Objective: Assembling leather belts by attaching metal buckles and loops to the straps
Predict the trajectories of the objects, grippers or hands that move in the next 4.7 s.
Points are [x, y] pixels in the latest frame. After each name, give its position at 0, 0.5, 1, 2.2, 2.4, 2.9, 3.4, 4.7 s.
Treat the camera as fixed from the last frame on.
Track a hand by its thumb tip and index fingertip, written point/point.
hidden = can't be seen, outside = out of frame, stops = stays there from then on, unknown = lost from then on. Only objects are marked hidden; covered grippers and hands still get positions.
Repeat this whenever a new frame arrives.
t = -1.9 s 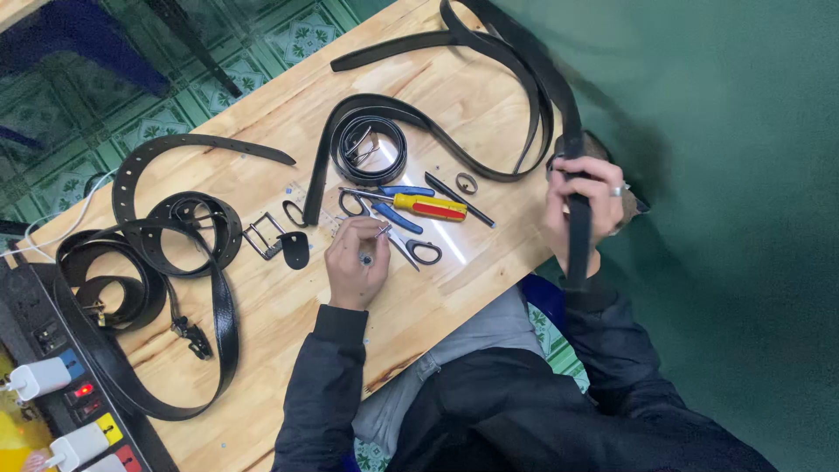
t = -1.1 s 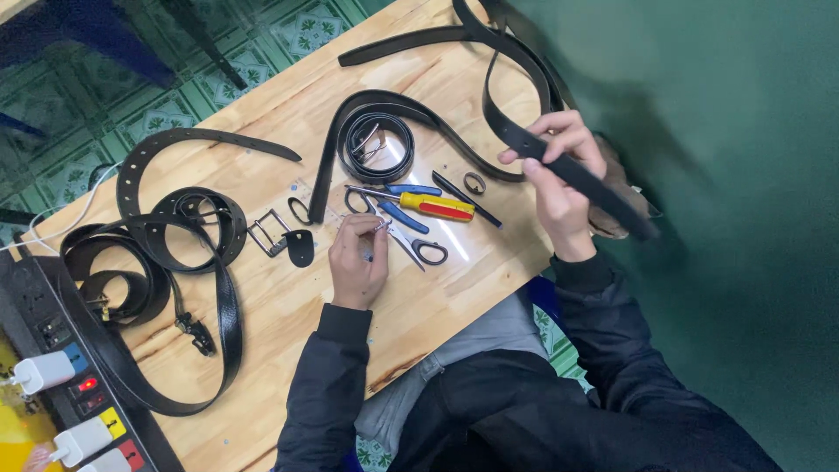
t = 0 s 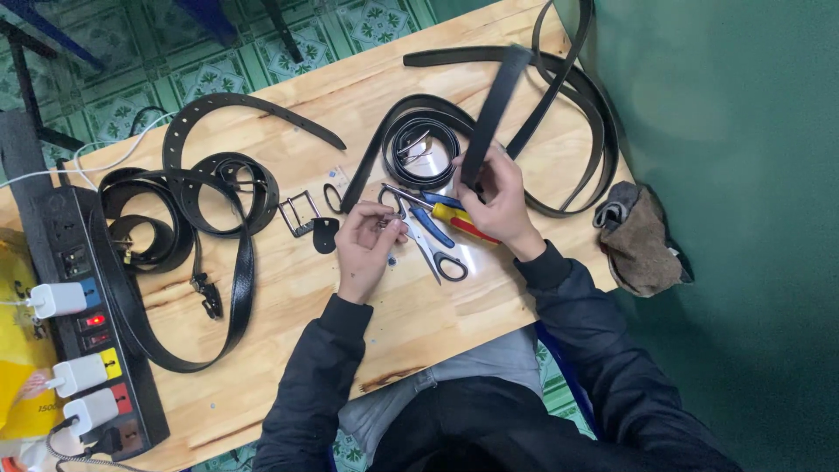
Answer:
narrow black leather belt strap: [561, 76] [557, 72] [562, 65] [525, 49] [518, 42] [467, 39] [478, 55] [486, 79]
small silver metal buckle piece: [388, 222] [389, 221] [398, 217] [407, 225] stops
right hand: [456, 181]/[457, 162] [444, 174]/[454, 159] [440, 180]/[439, 171] [574, 155]/[571, 142] [589, 132]/[580, 122] [522, 172]/[495, 170] [437, 197]/[441, 190] [430, 207]/[437, 212]

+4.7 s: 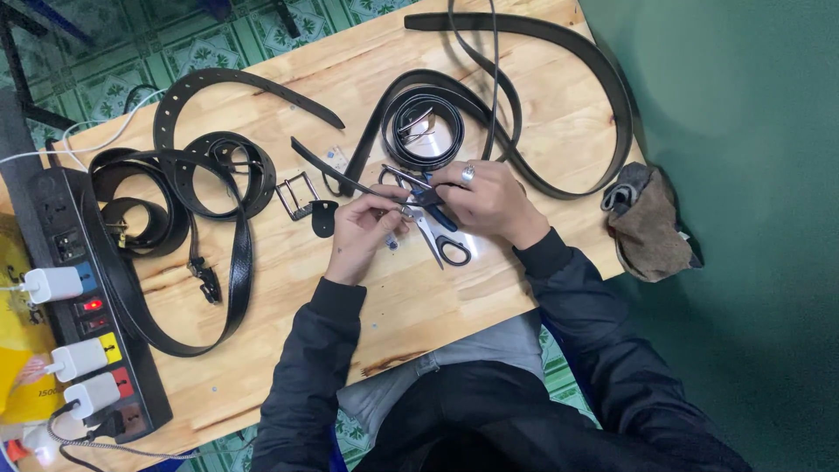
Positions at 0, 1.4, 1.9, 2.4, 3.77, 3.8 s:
narrow black leather belt strap: [496, 52] [556, 71] [550, 77] stops
left hand: [399, 213]/[399, 208] [404, 211]/[401, 201] [401, 212]/[400, 200] [405, 213]/[400, 199] [414, 221]/[406, 204] [415, 223]/[407, 205]
right hand: [434, 190]/[441, 196] [418, 207]/[417, 200] stops

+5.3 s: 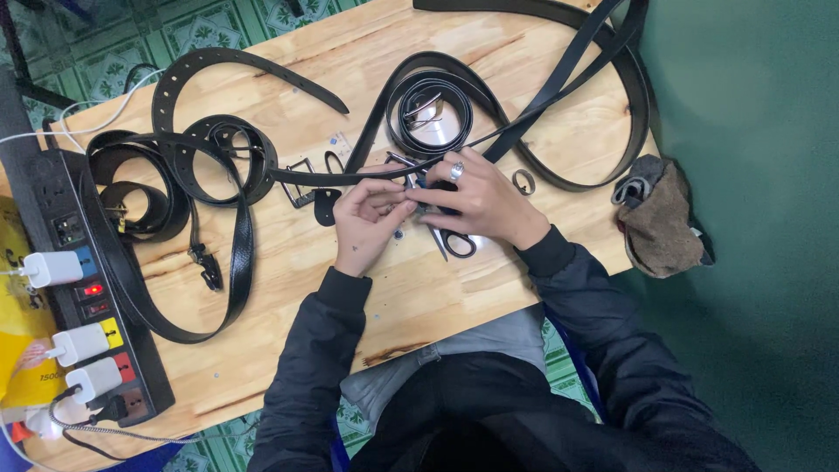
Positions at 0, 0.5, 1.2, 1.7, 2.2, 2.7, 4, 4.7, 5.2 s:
narrow black leather belt strap: [564, 68] [562, 69] [565, 70] [564, 71] [562, 70] [559, 70] [560, 73] [563, 77] [558, 90]
left hand: [413, 201]/[401, 183] [417, 205]/[404, 183] [421, 206]/[409, 177] [423, 213]/[408, 179] [418, 218]/[410, 183] [410, 215]/[410, 180] [410, 203]/[401, 186] [416, 213]/[407, 184] [386, 253]/[403, 239]
right hand: [415, 213]/[412, 195] [412, 218]/[414, 195] [412, 217]/[418, 199] [412, 219]/[417, 199] [409, 225]/[416, 205] [414, 228]/[421, 208] [414, 208]/[420, 198] [416, 206]/[429, 197] [416, 205]/[427, 197]

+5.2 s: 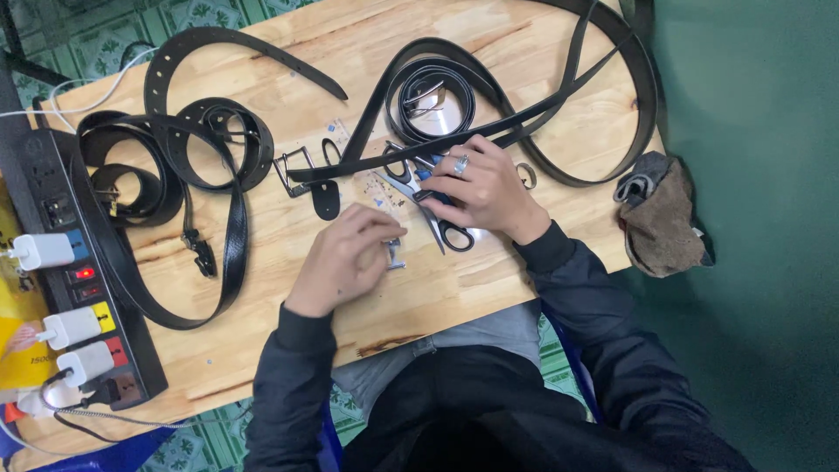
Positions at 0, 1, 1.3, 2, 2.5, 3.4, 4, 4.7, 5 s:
narrow black leather belt strap: [568, 81] [596, 56] [583, 61] [581, 67] [587, 73] [592, 73] [588, 72] [582, 73] [580, 76]
small silver metal buckle piece: [408, 187] [395, 177] [396, 190] [418, 208] [418, 204] [419, 203] [417, 198] stops
left hand: [384, 245]/[402, 231] [387, 182]/[395, 163] [404, 190]/[396, 185] [412, 208]/[418, 216] [408, 199]/[414, 197] [408, 203]/[420, 202] [409, 202]/[417, 194] stops
right hand: [417, 197]/[428, 189] [421, 216]/[430, 202] [417, 210]/[429, 197] [417, 212]/[429, 196] [416, 209]/[423, 196] [419, 201]/[425, 195] [414, 201]/[424, 194] [420, 193]/[423, 191] [417, 190]/[420, 187]

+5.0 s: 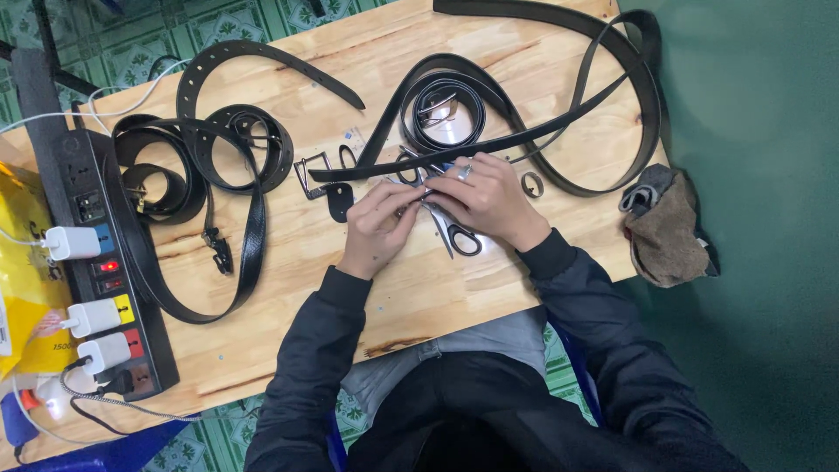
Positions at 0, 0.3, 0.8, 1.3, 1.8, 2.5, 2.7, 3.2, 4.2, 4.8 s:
narrow black leather belt strap: [581, 84] [579, 81] [560, 106] [555, 119] [518, 98] [504, 128] [524, 136] [497, 133] stops
small silver metal buckle piece: [425, 193] [400, 205] [392, 210] [388, 216] hidden hidden hidden hidden hidden hidden
left hand: [417, 198]/[427, 188] [416, 194]/[419, 183] [409, 196]/[411, 189] [400, 199]/[407, 191] [393, 198]/[391, 193] [390, 198]/[397, 195] [410, 216]/[417, 220] [429, 231]/[427, 229] [397, 208]/[397, 208] [402, 227]/[405, 224]
right hand: [426, 188]/[429, 186] [434, 189]/[439, 189] [432, 234]/[440, 234] [427, 235]/[438, 243] [429, 243]/[433, 244] [455, 219]/[454, 217] [485, 208]/[481, 207] [498, 199]/[494, 198] [397, 214]/[395, 212] [408, 225]/[414, 220]

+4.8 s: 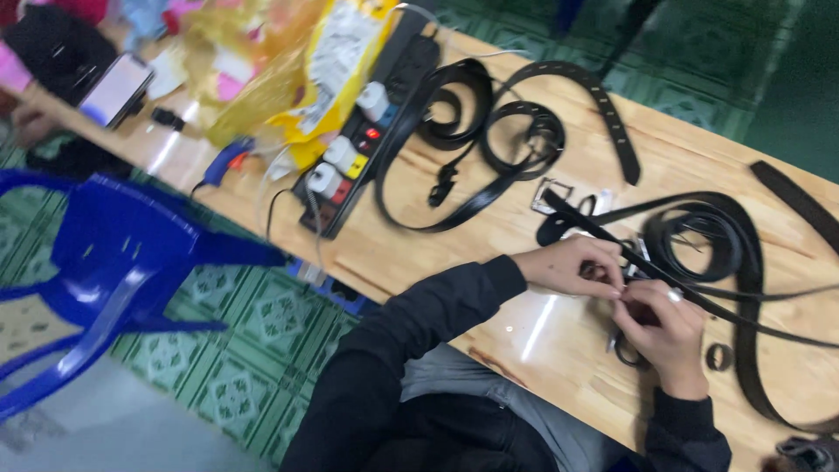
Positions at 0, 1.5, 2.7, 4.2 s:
narrow black leather belt strap: [773, 296] [773, 296] [773, 296] outside
left hand: [618, 295]/[620, 295] [612, 310]/[617, 304] [619, 310]/[614, 308] [621, 285]/[618, 273]
right hand: [614, 296]/[626, 298] [608, 301]/[616, 309] [620, 302]/[624, 312] [640, 293]/[649, 303]

